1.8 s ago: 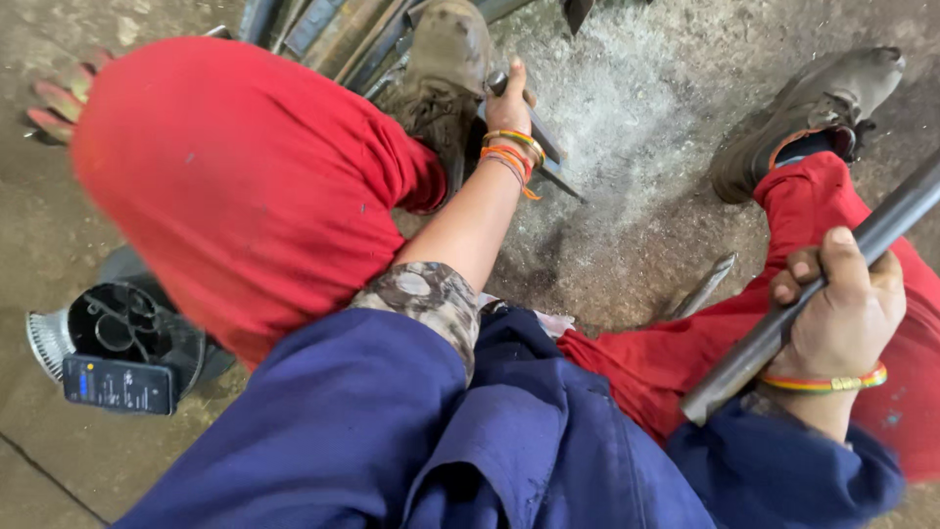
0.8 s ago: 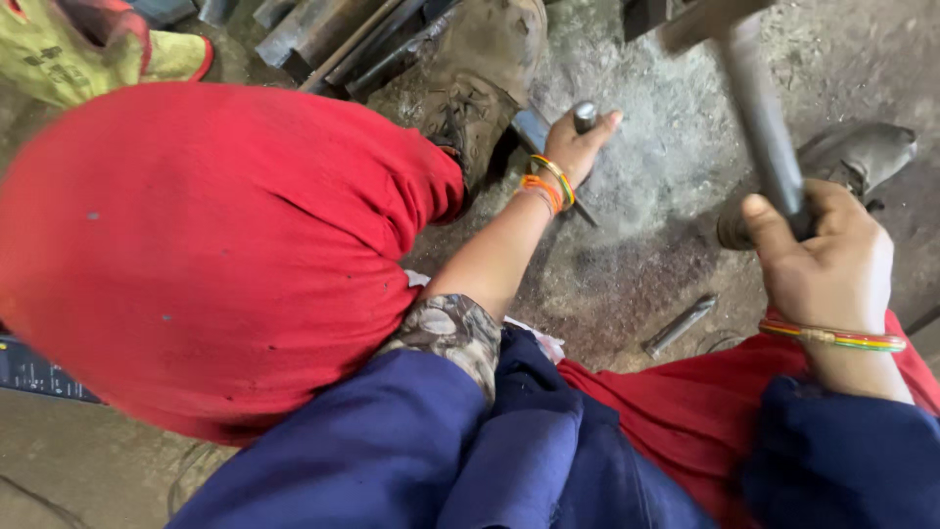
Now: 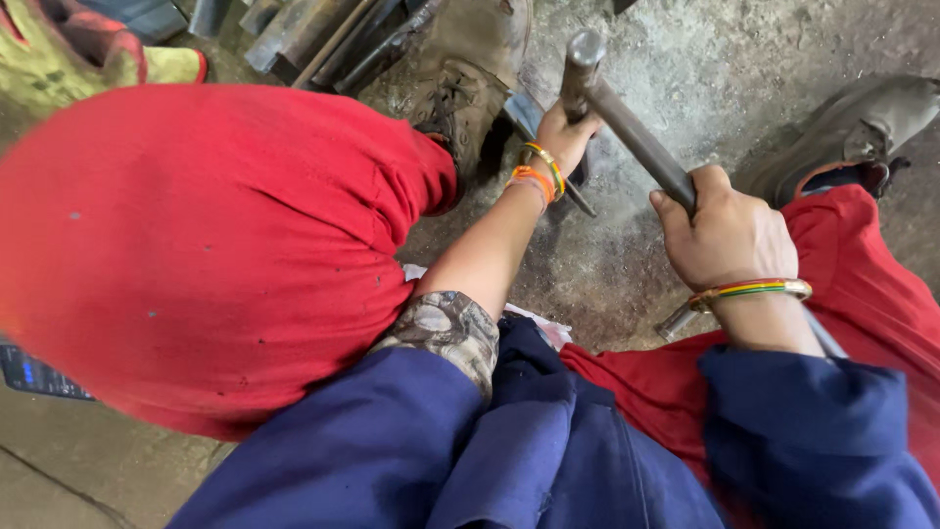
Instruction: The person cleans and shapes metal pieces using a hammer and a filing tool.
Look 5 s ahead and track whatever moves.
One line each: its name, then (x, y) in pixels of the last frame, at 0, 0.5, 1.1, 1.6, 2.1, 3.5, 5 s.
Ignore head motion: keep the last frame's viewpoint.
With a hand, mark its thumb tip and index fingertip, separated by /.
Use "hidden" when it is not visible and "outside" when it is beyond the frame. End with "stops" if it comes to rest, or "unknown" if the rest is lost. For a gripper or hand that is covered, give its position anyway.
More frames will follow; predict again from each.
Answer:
steel-handled hammer: (649, 150) (785, 122) (666, 149) (666, 156) (774, 141) (757, 149) (664, 165)
round steel chisel: (573, 118) (575, 97) (587, 115) (578, 105) (575, 103) (577, 123) (584, 120)
left hand: (609, 103)/(597, 112) (609, 90)/(596, 105) (617, 106)/(606, 115) (612, 102)/(603, 108) (610, 98)/(600, 108) (608, 116)/(601, 122) (613, 124)/(606, 128)
right hand: (667, 190)/(706, 184) (752, 171)/(781, 177) (689, 187)/(726, 184) (683, 206)/(718, 204) (739, 180)/(776, 194) (724, 193)/(761, 206) (675, 219)/(710, 219)

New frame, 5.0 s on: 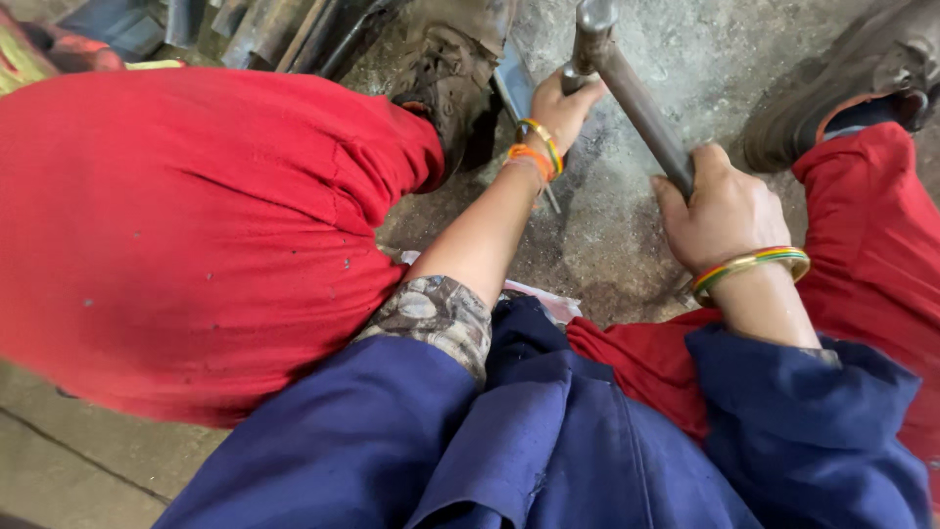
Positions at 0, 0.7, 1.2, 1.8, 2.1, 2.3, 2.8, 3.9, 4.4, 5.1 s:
steel-handled hammer: (649, 121) (765, 91) (640, 127) (747, 104) (641, 126) (714, 100) (727, 103) (814, 137) (835, 114) (758, 88)
round steel chisel: (571, 85) (560, 78) (578, 94) (563, 78) (575, 89) (578, 87) (558, 70) (556, 188) (588, 151) (537, 69)
blue-grey angle iron piece with thin rod: (524, 100) (524, 100) (524, 100) (524, 100) (524, 100) (524, 100) (524, 100) (547, 110) (552, 100) (552, 100)
left hand: (603, 85)/(596, 91) (591, 73)/(587, 85) (601, 97)/(599, 99) (594, 76)/(588, 89) (602, 88)/(598, 94) (605, 90)/(598, 98) (586, 66)/(580, 81) (537, 110)/(543, 123) (562, 42)/(562, 77) (577, 34)/(570, 66)
right hand: (667, 177)/(706, 172) (719, 133)/(762, 148) (655, 172)/(696, 166) (703, 145)/(746, 159) (651, 175)/(693, 169) (677, 153)/(720, 158) (698, 152)/(749, 163) (775, 193)/(837, 195) (784, 175)/(843, 189) (731, 171)/(782, 167)

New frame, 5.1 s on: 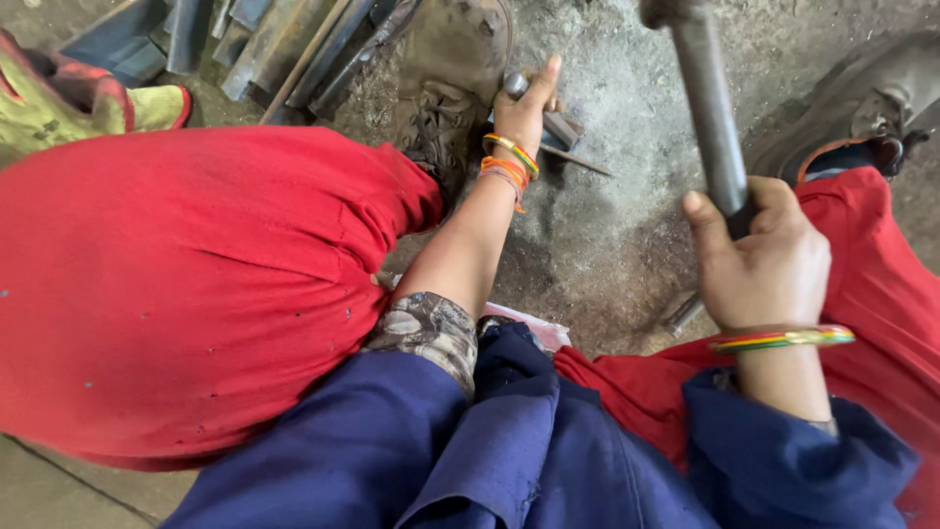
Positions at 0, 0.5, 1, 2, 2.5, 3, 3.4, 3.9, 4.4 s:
steel-handled hammer: (714, 125) (597, 132) (697, 105) (644, 125) (706, 98) (708, 98) (700, 113) (640, 118) (682, 106)
round steel chisel: (519, 94) (558, 104) (542, 80) (564, 88) (544, 77) (551, 87) (553, 76) (583, 81) (572, 77)
left hand: (555, 63)/(550, 92) (599, 82)/(590, 102) (577, 51)/(571, 85) (604, 63)/(590, 87) (578, 44)/(569, 78) (586, 56)/(574, 90) (594, 53)/(580, 85) (624, 65)/(612, 81) (610, 54)/(592, 87)
right hand: (691, 200)/(738, 197) (609, 199)/(652, 201) (678, 184)/(713, 203) (639, 188)/(680, 193) (693, 172)/(722, 191) (683, 163)/(728, 176) (683, 176)/(726, 189) (646, 179)/(691, 189) (673, 172)/(714, 192)

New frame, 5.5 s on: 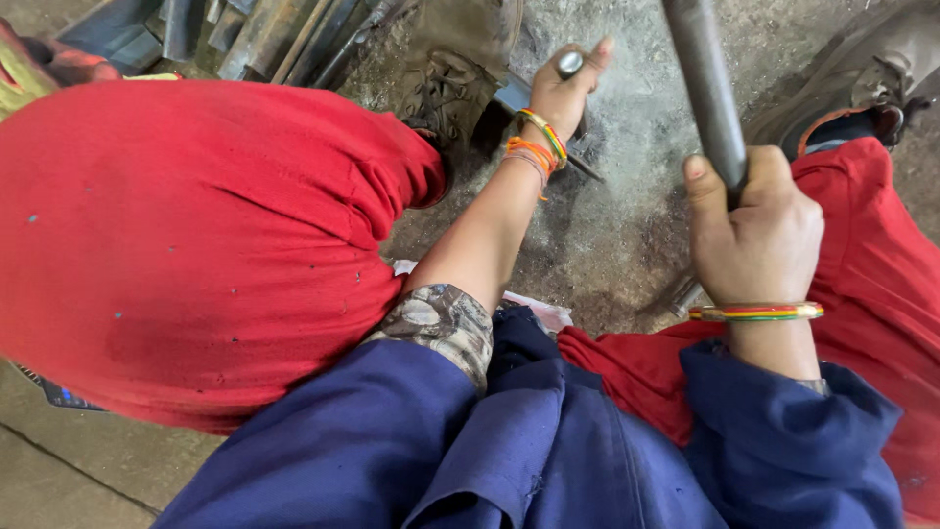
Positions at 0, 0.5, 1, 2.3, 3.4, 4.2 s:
steel-handled hammer: (709, 96) (654, 134) (660, 129) (664, 117) (723, 122) (660, 129)
round steel chisel: (568, 71) (582, 76) (586, 75) (585, 74) (554, 84) (580, 74)
left hand: (608, 49)/(591, 78) (629, 61)/(616, 77) (625, 60)/(608, 74) (620, 69)/(606, 84) (588, 60)/(573, 88) (614, 70)/(605, 86)
right hand: (692, 171)/(728, 194) (662, 175)/(708, 186) (670, 176)/(717, 196) (664, 176)/(705, 195) (699, 175)/(736, 190) (664, 181)/(709, 190)

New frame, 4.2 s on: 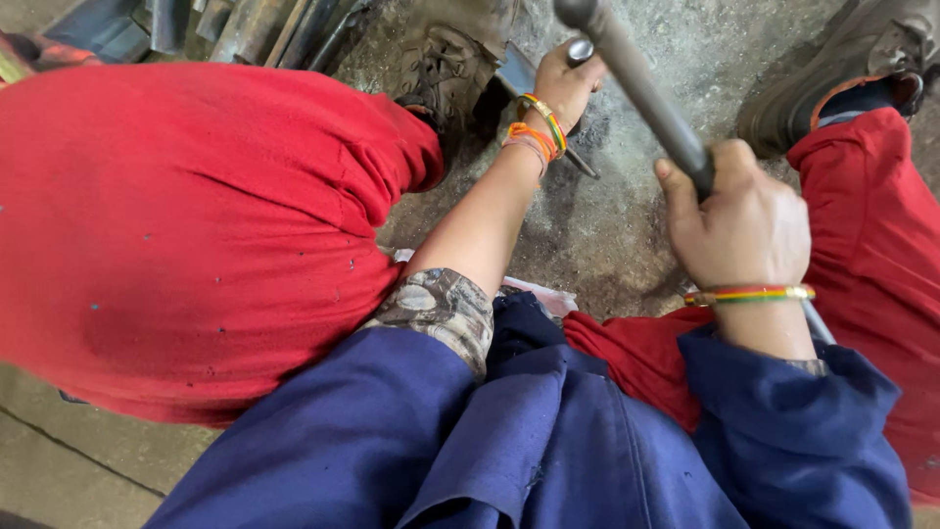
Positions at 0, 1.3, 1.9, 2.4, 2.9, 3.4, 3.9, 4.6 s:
steel-handled hammer: (658, 109) (700, 100) (743, 101) (743, 102) (737, 105) (758, 103) stops
round steel chisel: (579, 59) (592, 63) (573, 63) (602, 69) (598, 70) (568, 57) (570, 59) (584, 66)
left hand: (614, 52)/(604, 70) (630, 61)/(611, 79) (611, 49)/(589, 80) (638, 65)/(615, 88) (635, 70)/(622, 86) (609, 44)/(592, 75) (610, 51)/(592, 80) (621, 55)/(596, 87)
right hand: (664, 162)/(711, 171) (691, 164)/(733, 182) (715, 155)/(757, 189) (704, 162)/(752, 181) (696, 166)/(739, 184) (729, 150)/(760, 182) (730, 141)/(760, 171) (732, 141)/(759, 172)

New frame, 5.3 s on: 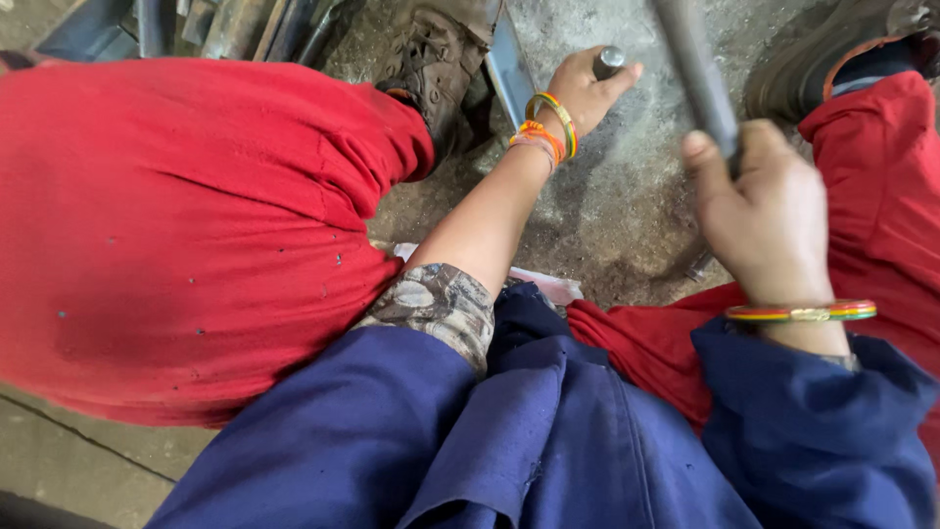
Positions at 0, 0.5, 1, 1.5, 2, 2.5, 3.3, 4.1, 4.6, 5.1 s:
steel-handled hammer: (705, 85) (698, 84) (745, 82) (654, 111) (668, 102) outside outside (924, 28) (868, 25) (584, 70)
round steel chisel: (607, 68) (584, 65) (579, 56) (586, 70) (572, 73) (528, 44) (562, 149) outside outside (556, 7)
blue-grey angle iron piece with thin rod: (514, 79) (514, 79) (514, 79) (514, 79) (514, 79) (552, 103) (540, 54) (569, 34) stops
left hand: (638, 67)/(615, 86) (616, 62)/(599, 85) (615, 48)/(596, 73) (619, 69)/(601, 88) (603, 72)/(590, 87) (551, 74)/(520, 78) (534, 64)/(541, 87) outside outside outside/(580, 17)
right hand: (692, 138)/(729, 164) (686, 143)/(727, 174) (726, 118)/(744, 156) (670, 157)/(710, 181) (675, 159)/(710, 181) (933, 131)/(896, 169) (903, 84)/(861, 135) (886, 77)/(847, 121) (822, 86)/(801, 121) (604, 130)/(645, 134)

